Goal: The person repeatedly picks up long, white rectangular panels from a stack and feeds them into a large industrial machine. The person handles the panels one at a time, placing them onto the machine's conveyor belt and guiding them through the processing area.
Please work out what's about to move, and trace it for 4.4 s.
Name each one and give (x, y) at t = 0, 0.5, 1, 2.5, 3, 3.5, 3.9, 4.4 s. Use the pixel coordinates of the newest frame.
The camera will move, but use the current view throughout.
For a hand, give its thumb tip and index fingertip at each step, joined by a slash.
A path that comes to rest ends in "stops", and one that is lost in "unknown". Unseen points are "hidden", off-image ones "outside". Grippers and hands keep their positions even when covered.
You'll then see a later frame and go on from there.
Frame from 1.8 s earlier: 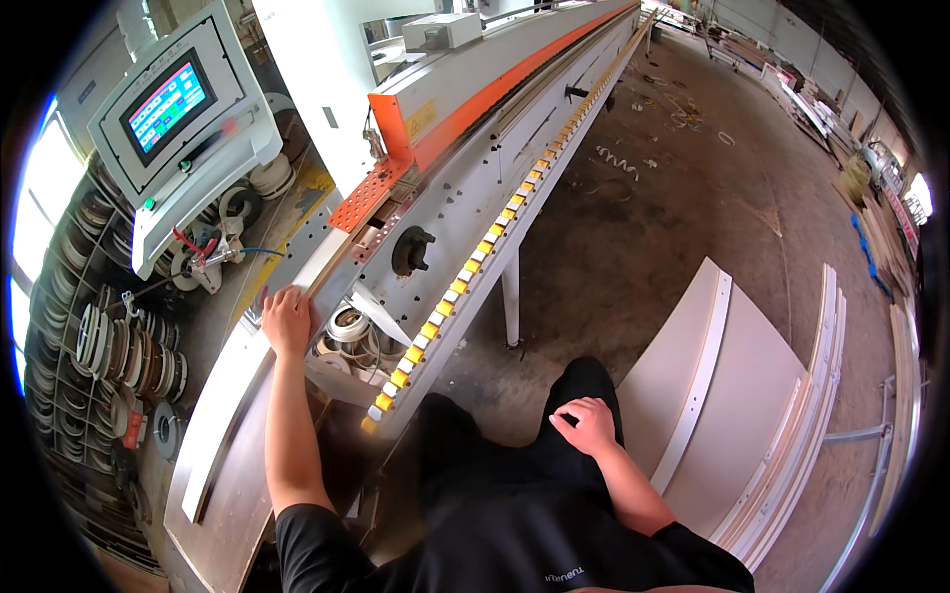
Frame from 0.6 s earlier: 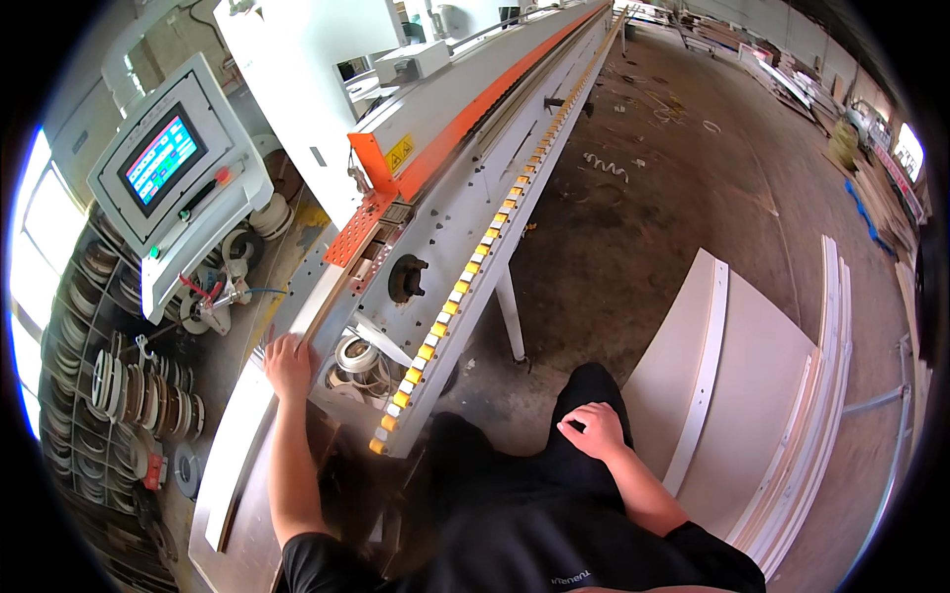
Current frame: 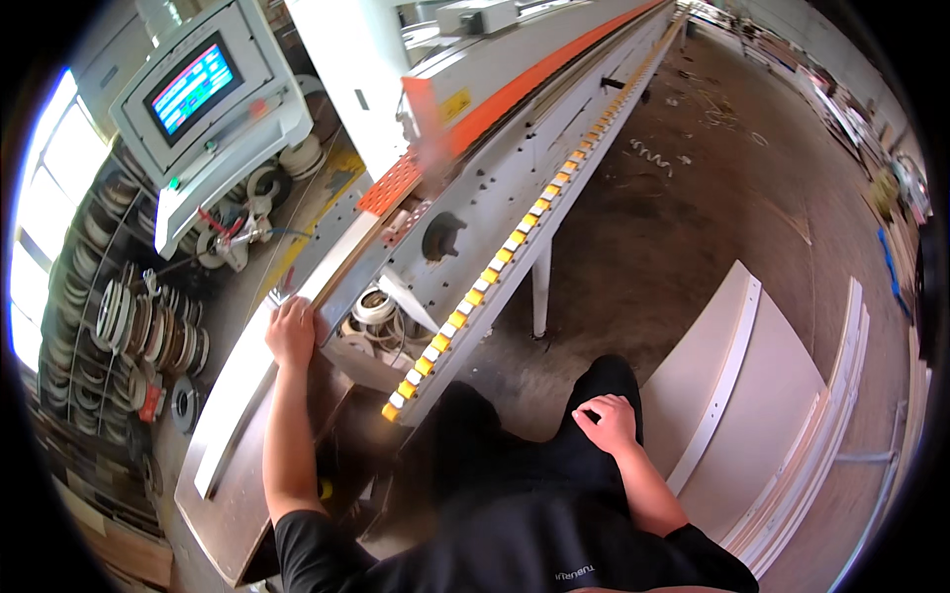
long white drilled panel: (278, 326) (292, 313) (320, 282) (368, 227) (423, 177) (423, 177) hidden hidden
long white drilled panel: (724, 388) (724, 388) (724, 388) (724, 388) (710, 418) (711, 398) (570, 333) (503, 395)
left hand: (307, 309)/(305, 303) (325, 286)/(322, 279) (355, 250)/(351, 241) (320, 289)/(320, 287) (319, 290)/(316, 280) (327, 292)/(327, 283) (527, 395)/(555, 383) (453, 401)/(461, 384)
right hand: (577, 412)/(583, 413) (573, 410)/(580, 412) (582, 407)/(587, 409) (584, 403)/(588, 403) (673, 453)/(701, 453) (673, 452)/(699, 449) (648, 452)/(670, 436) (607, 412)/(631, 384)

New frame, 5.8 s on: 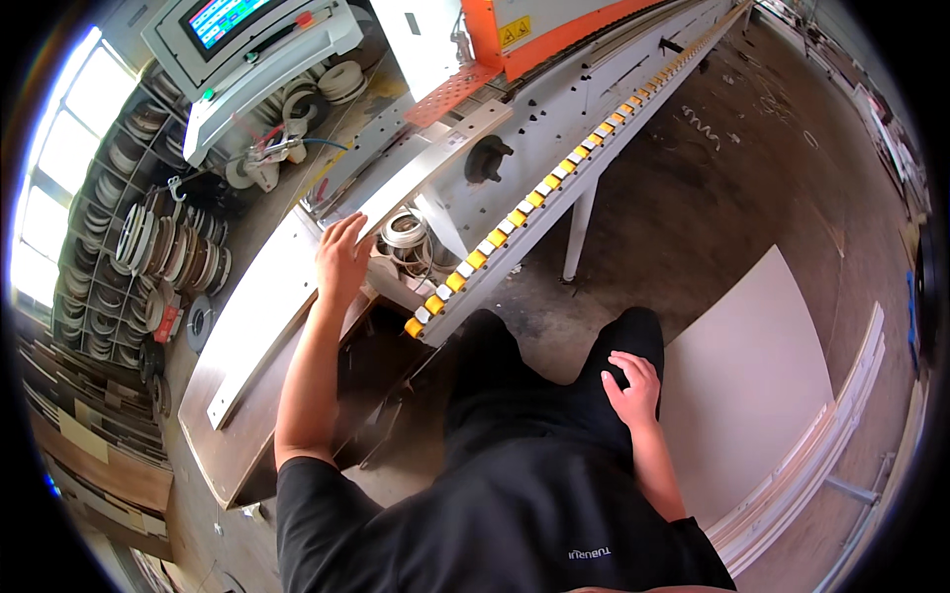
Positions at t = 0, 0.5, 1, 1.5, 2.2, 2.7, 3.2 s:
long white drilled panel: (341, 240) (324, 227) (327, 214) (330, 201) (370, 176) (352, 193) (440, 126)
left hand: (370, 236)/(365, 218) (350, 211)/(348, 199) (359, 196)/(349, 197) (365, 191)/(352, 194) (396, 166)/(390, 156) (285, 286)/(280, 281) (319, 238)/(321, 239)
right hand: (607, 374)/(614, 362) (606, 373)/(612, 362) (607, 368)/(612, 356) (604, 359)/(610, 352) (614, 355)/(620, 347) (613, 358)/(618, 349) (603, 359)/(608, 353)

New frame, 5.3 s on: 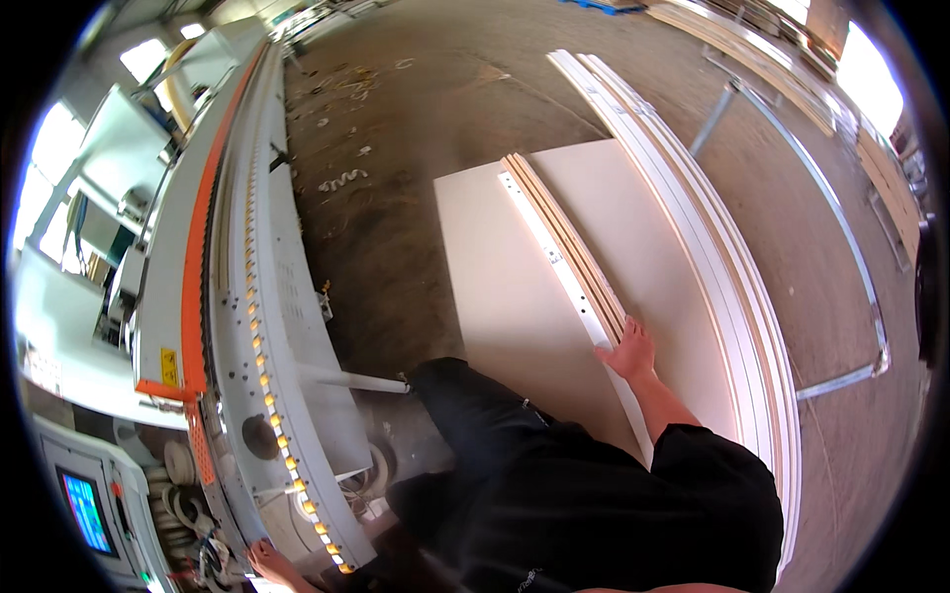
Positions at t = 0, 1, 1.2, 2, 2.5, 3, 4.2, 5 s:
bundle of long white panels: (589, 289) (546, 296) (548, 296) (530, 289) (555, 286) (585, 341) (577, 332) (563, 313)
metal spray gun with blue hose: (205, 573) (205, 573) (205, 573) (205, 573) (205, 569) (162, 575) (396, 313) (445, 408)
left hand: (261, 545)/(261, 545) (268, 546)/(266, 546) (269, 546)/(268, 545) (239, 565)/(238, 563) (205, 560)/(209, 562) (174, 558)/(163, 551) (400, 339)/(392, 332) (428, 418)/(419, 403)
right hand: (597, 351)/(631, 317) (579, 344)/(601, 311) (579, 345)/(602, 312) (576, 329)/(607, 308) (610, 357)/(632, 323) (624, 422)/(650, 387) (617, 428)/(639, 392) (574, 367)/(600, 330)

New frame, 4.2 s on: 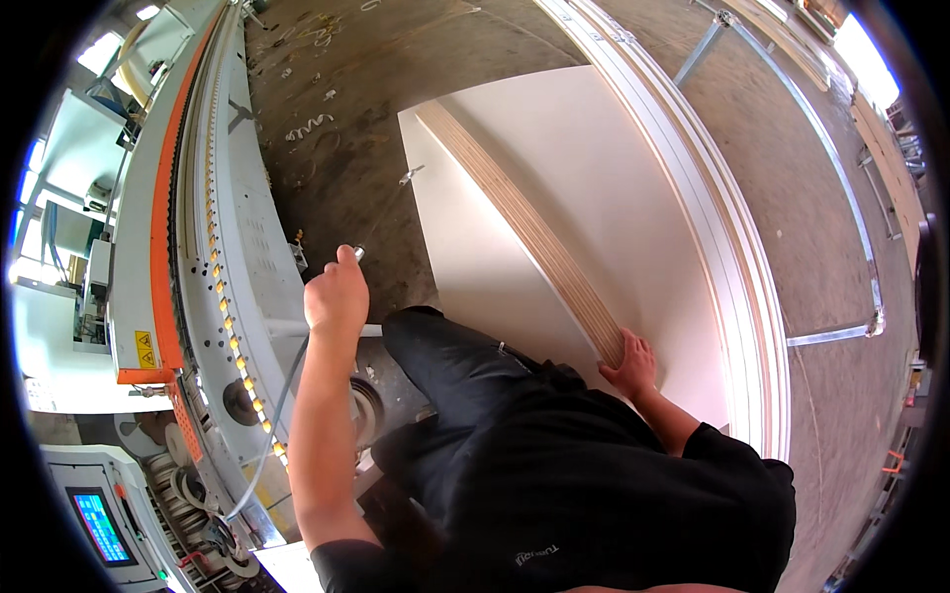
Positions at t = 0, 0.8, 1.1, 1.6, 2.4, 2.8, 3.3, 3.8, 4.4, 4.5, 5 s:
bundle of long white panels: (555, 264) (540, 244) (539, 237) (555, 249) (561, 247) (552, 255) (562, 264) (540, 242) (521, 237) (515, 236) (507, 234)
long white drilled panel: hidden hidden hidden hidden hidden hidden (578, 254) (568, 228) (554, 217) (546, 210) (534, 195)
metal spray gun with blue hose: (358, 254) (418, 351) (454, 388) (419, 348) (453, 385) (457, 393) (465, 372) (387, 359) (391, 447) (335, 460) (218, 590)
left hand: (365, 281)/(356, 275) (401, 363)/(391, 348) (438, 397)/(435, 380) (415, 359)/(410, 344) (445, 396)/(446, 377) (440, 397)/(438, 379) (452, 380)/(454, 358) (399, 380)/(393, 360) (406, 458)/(396, 434) (360, 467)/(347, 449) (229, 571)/(225, 575)
right hand: (602, 366)/(624, 329) (555, 301)/(582, 262) (564, 287)/(572, 268) (597, 291)/(591, 290) (588, 302)/(611, 263) (567, 321)/(597, 272) (554, 312)/(590, 264) (555, 293)/(581, 251) (570, 283)/(581, 252) (574, 279)/(583, 249) (576, 274)/(584, 241)

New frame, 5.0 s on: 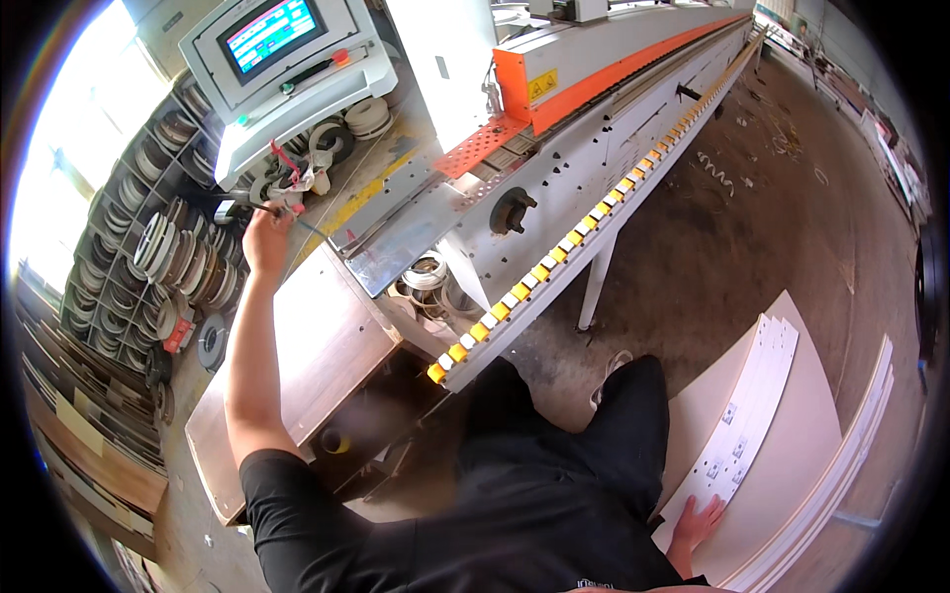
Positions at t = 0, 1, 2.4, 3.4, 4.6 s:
bundle of long white panels: (735, 442) (729, 430) (729, 430) (729, 426) (738, 420)
long white drilled panel: (753, 443) (743, 457) (577, 392) (356, 267) (377, 227)
metal spray gun with blue hose: (270, 209) (310, 179) stops
left hand: (292, 213)/(284, 208) (332, 218)/(331, 217) (530, 400)/(552, 393) (392, 259)/(388, 243) (374, 232)/(369, 224)
right hand: (694, 500)/(719, 496) (707, 500)/(721, 507) (636, 431)/(659, 409) (695, 448)/(719, 441) (688, 447)/(728, 450)

